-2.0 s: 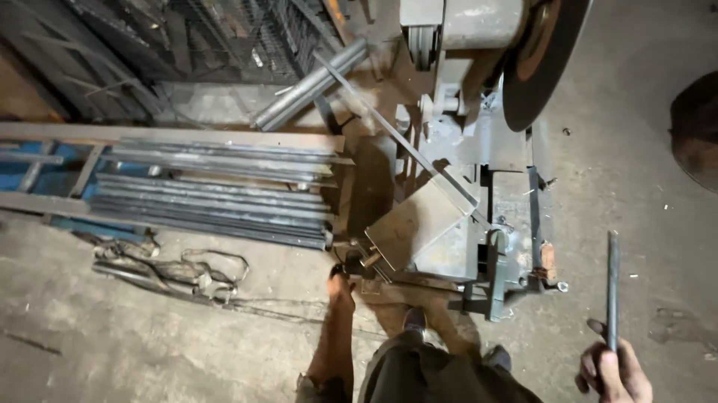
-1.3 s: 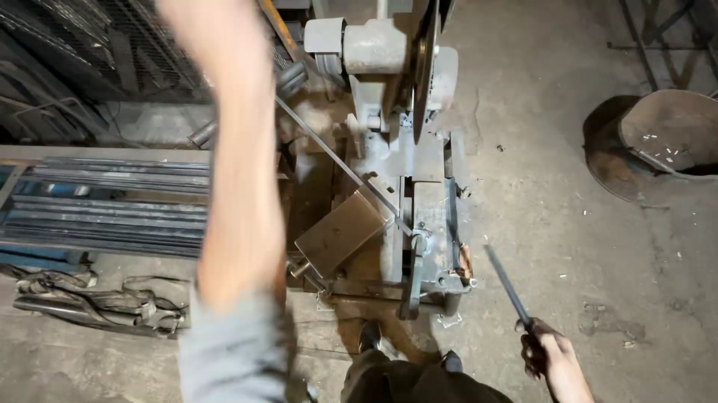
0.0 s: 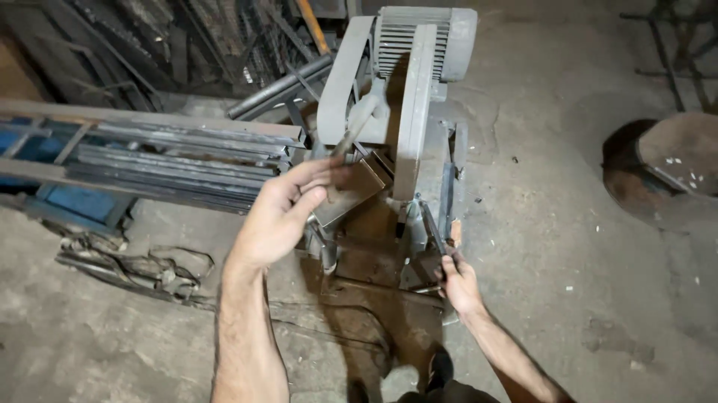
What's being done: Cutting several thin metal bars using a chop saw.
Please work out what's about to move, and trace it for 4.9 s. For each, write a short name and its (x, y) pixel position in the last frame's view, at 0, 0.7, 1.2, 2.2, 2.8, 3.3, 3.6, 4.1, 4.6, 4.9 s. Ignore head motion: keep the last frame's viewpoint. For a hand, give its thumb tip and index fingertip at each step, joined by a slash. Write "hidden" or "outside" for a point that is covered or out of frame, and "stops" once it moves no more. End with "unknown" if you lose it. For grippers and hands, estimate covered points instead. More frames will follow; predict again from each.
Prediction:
short dark metal bar: (433, 233) (424, 226) (424, 217) stops
left hand: (324, 183)/(336, 165) (335, 202)/(326, 168) (336, 192)/(317, 186) (341, 187)/(321, 192) (343, 185)/(320, 197) (342, 185)/(321, 199) (343, 185)/(318, 204) stops
right hand: (444, 256)/(439, 248) (430, 244)/(432, 226) (433, 239)/(432, 216) (437, 232)/(432, 210) stops

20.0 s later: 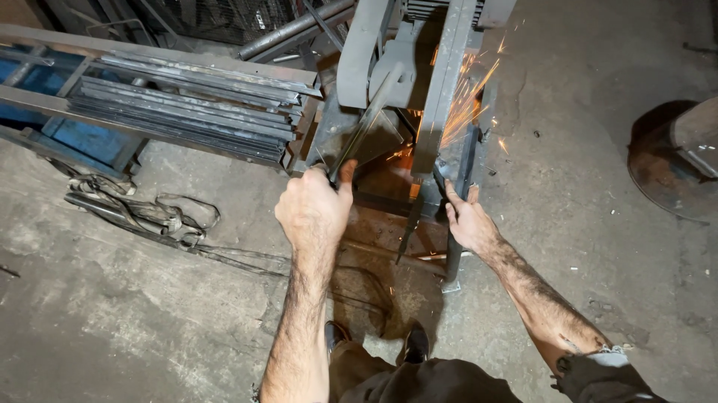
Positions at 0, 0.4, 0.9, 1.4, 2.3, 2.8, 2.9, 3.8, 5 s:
left hand: (353, 162)/(325, 190) (352, 163)/(324, 188) (351, 164)/(323, 187) (352, 163)/(323, 188) (350, 166)/(321, 192) (348, 168)/(320, 188) (348, 167)/(320, 188) (350, 169)/(320, 194) (350, 182)/(326, 200)
right hand: (451, 207)/(448, 178) (450, 207)/(449, 179) (449, 208)/(446, 180) (451, 206)/(447, 178) (455, 196)/(448, 173) stops

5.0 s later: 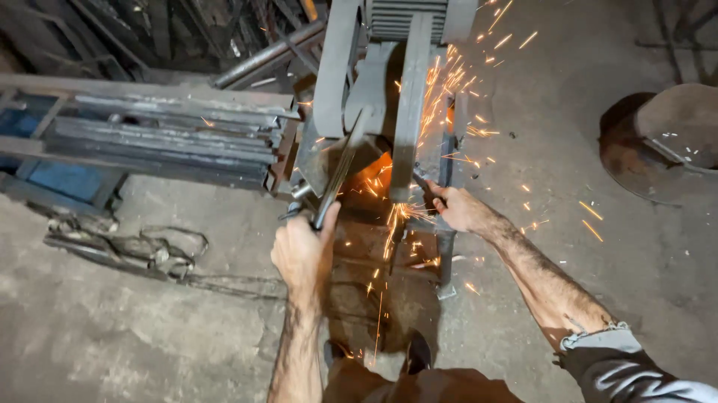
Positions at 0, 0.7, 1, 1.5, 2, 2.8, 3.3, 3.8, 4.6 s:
grey chop saw head with cutting disc and handle: (387, 81) (408, 14) (405, 12) (417, 16) stops
short dark metal bar: (426, 188) (436, 212) (424, 208) (420, 202) (410, 201) stops
metal vise screw handle: hidden hidden (282, 198) (282, 198) (282, 198) (283, 199) (287, 194) (270, 187) (253, 165)
left hand: (337, 201)/(315, 219) outside outside outside (302, 228)/(293, 232) (279, 192)/(281, 183) (285, 182)/(288, 183) (284, 179)/(295, 189) (290, 186)/(303, 197)
right hand: (439, 203)/(429, 183) (442, 228)/(445, 216) (422, 228)/(433, 211) (403, 225)/(419, 207) (345, 257)/(349, 253) (316, 236)/(326, 235) (319, 221)/(316, 226) (291, 216)/(301, 225) (261, 172)/(269, 172)

